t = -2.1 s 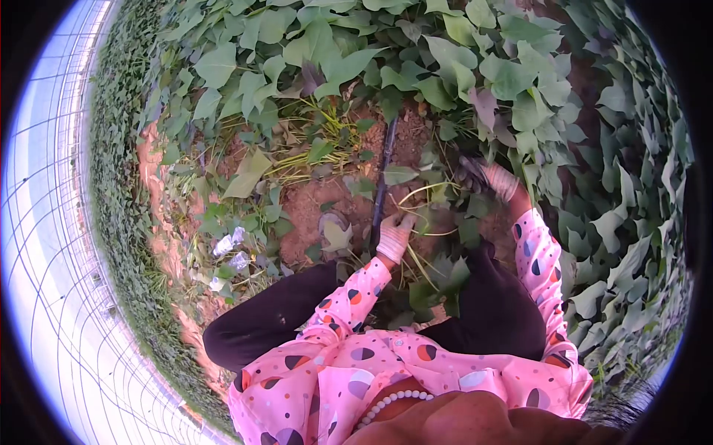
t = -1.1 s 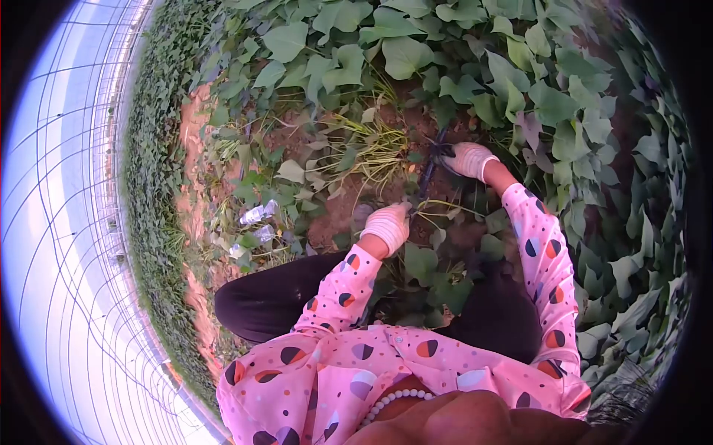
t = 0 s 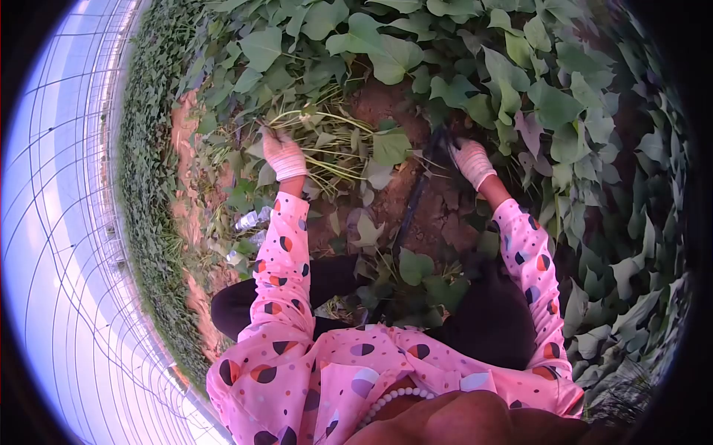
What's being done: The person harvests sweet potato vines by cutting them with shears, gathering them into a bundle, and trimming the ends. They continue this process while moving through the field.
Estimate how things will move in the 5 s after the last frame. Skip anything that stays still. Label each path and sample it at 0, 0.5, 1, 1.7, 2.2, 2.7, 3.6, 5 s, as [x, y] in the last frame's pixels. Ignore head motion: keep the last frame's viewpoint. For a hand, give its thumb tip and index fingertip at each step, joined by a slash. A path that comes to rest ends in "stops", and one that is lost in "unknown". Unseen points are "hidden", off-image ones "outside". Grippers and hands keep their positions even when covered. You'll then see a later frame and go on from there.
black metal shears: [449, 142] [426, 180] [417, 184] [410, 168] [418, 194] [421, 181] [545, 127] [515, 188]
bundle of sweet potato vine cuttings: [321, 150] [346, 211] [331, 153] [328, 161] [335, 180] [278, 217] [476, 210] [446, 189]
left hand: [280, 125]/[273, 120] [336, 200]/[332, 192] [352, 152]/[364, 141] [364, 155]/[362, 150] [321, 163]/[315, 155] [241, 209]/[234, 204] [467, 212]/[461, 198] [442, 179]/[452, 165]
right hand: [446, 144]/[454, 142] [422, 181]/[428, 193] [406, 176]/[411, 199] [401, 159]/[405, 177] [411, 185]/[413, 203] [412, 169]/[409, 182] [547, 119]/[531, 127] [510, 184]/[516, 188]

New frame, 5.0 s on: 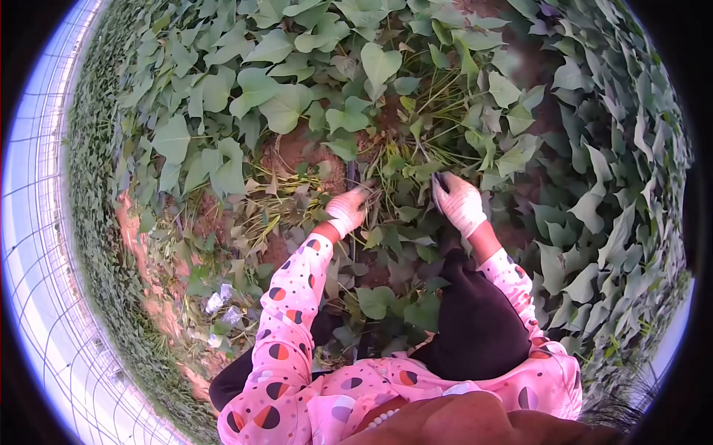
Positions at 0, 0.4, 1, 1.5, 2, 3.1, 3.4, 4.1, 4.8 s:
black metal shears: [439, 185] [429, 180] [414, 174] [416, 181] [431, 167] [428, 197] [427, 192] [445, 182] [429, 170]
bundle of sweet potato vine cuttings: [377, 211] [401, 210] [376, 210] [379, 209] [382, 209] [389, 209] [375, 214] stops
left hand: [369, 204]/[374, 187] [402, 195]/[413, 181] [377, 189]/[380, 173] [381, 187]/[380, 174] [382, 197]/[376, 184] [393, 202]/[387, 187] [382, 200]/[375, 184] [383, 188]/[380, 174] [383, 195]/[378, 181]
right hand: [432, 184]/[441, 185] [413, 210]/[422, 206] [411, 161]/[406, 189] [410, 170]/[410, 190] [431, 180]/[442, 175] [428, 183]/[420, 202] [426, 179]/[421, 201] [444, 171]/[439, 184] [420, 159]/[424, 181]

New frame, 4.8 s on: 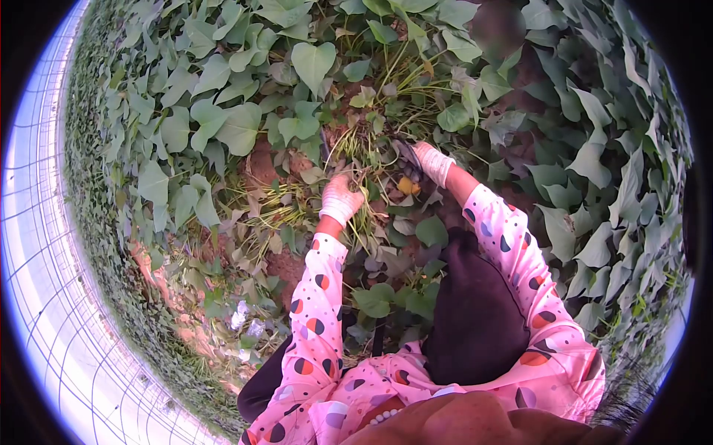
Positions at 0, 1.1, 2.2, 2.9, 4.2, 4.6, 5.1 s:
black metal shears: [405, 151] [402, 143] [376, 109] [596, 150] [407, 163] [398, 111] [516, 147]
bundle of sweet potato vine cuttings: [363, 206] [365, 211] [364, 207] [370, 217] [383, 235] [389, 238] [401, 253]
left hand: [366, 187]/[359, 173] [366, 188]/[356, 172] [366, 188]/[356, 172] [362, 203]/[353, 185] [363, 231]/[359, 224] [369, 232]/[367, 226] [382, 264]/[370, 243]
right hand: [393, 142]/[403, 164] [396, 141]/[400, 154] [397, 104]/[392, 98] [577, 134]/[576, 128] [397, 161]/[407, 172] [407, 118]/[408, 110] [507, 159]/[516, 154]

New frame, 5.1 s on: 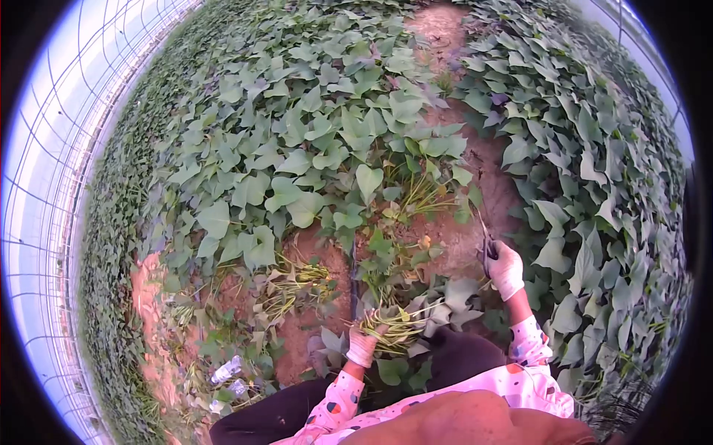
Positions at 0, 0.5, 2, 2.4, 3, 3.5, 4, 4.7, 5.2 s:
black metal shears: [488, 245] [334, 332] [211, 385] [213, 380] [211, 378] [209, 394] [217, 386] [219, 385] [214, 399]
bundle of sweet potato vine cuttings: [401, 323] [298, 395] [229, 421] [235, 427] [237, 431] [230, 422] [241, 426] [241, 422] [235, 422]
left hand: [386, 328]/[378, 314] [278, 395]/[261, 364] [220, 412]/[204, 387] [216, 418]/[201, 390] [215, 425]/[206, 397] [240, 420]/[211, 393] [227, 411]/[217, 396] [237, 420]/[223, 385] [201, 408]/[222, 366]
right hand: [482, 253]/[489, 250] [333, 360]/[350, 340] [213, 408]/[211, 384] [217, 403]/[219, 387] [219, 406]/[221, 386] [216, 420]/[213, 397] [226, 411]/[229, 392] [227, 410]/[228, 391] [221, 421]/[222, 405]

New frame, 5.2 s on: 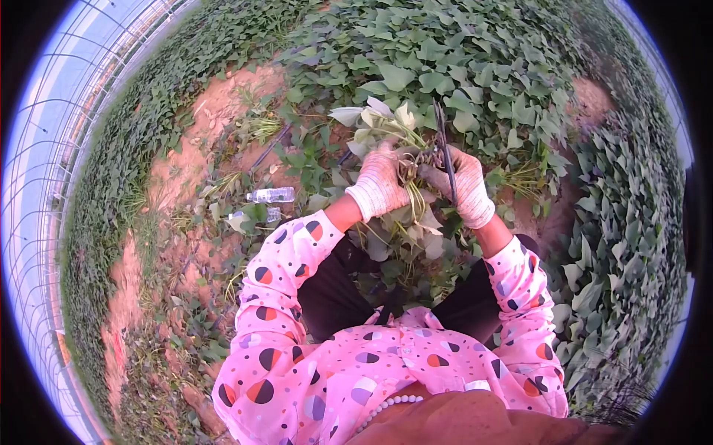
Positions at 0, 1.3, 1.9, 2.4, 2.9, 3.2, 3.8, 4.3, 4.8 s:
black metal shears: [444, 150] [497, 161] [522, 165] [534, 185] [540, 225] [540, 225] hidden hidden hidden
bundle of sweet potato vine cuttings: [410, 187] [261, 255] [317, 252] hidden hidden hidden hidden hidden hidden
left hand: [422, 150]/[421, 147] [249, 230]/[246, 232] [352, 237]/[348, 242] [362, 229]/[354, 232] [456, 182]/[446, 191] [471, 252]/[465, 256] [479, 277]/[474, 279] [478, 283]/[475, 284] [480, 273]/[477, 275]
right hand: [424, 171]/[426, 163] [486, 158]/[474, 144] [511, 160]/[505, 155] [532, 188]/[535, 191] [543, 231]/[542, 231] [541, 233]/[538, 235] [542, 231]/[541, 233] [533, 265]/[534, 267] [528, 263]/[529, 267]

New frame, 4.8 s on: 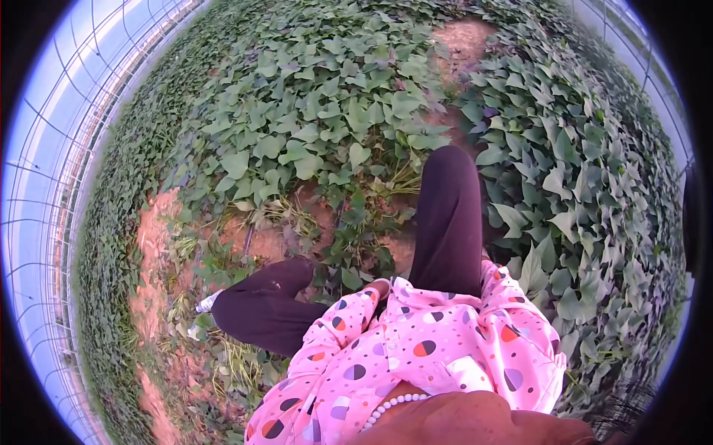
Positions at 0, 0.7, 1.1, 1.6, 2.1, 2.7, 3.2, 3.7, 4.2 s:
black metal shears: hidden hidden [441, 149] [371, 177] [404, 171] [424, 159] [427, 163] [385, 163] [379, 144]
left hand: [392, 298]/[394, 298] [382, 214]/[383, 218] [339, 174]/[336, 160] [351, 187]/[353, 179] [339, 199]/[333, 192] [379, 162]/[382, 154] [388, 189]/[389, 187] [349, 198]/[344, 186] [349, 185]/[343, 181]
right hand: [462, 249]/[468, 251] [461, 228]/[465, 229] [435, 152]/[437, 153] [370, 178]/[371, 178] [401, 168]/[400, 174] [425, 156]/[418, 166] [428, 160]/[420, 169] [384, 165]/[385, 175] [374, 140]/[376, 146]

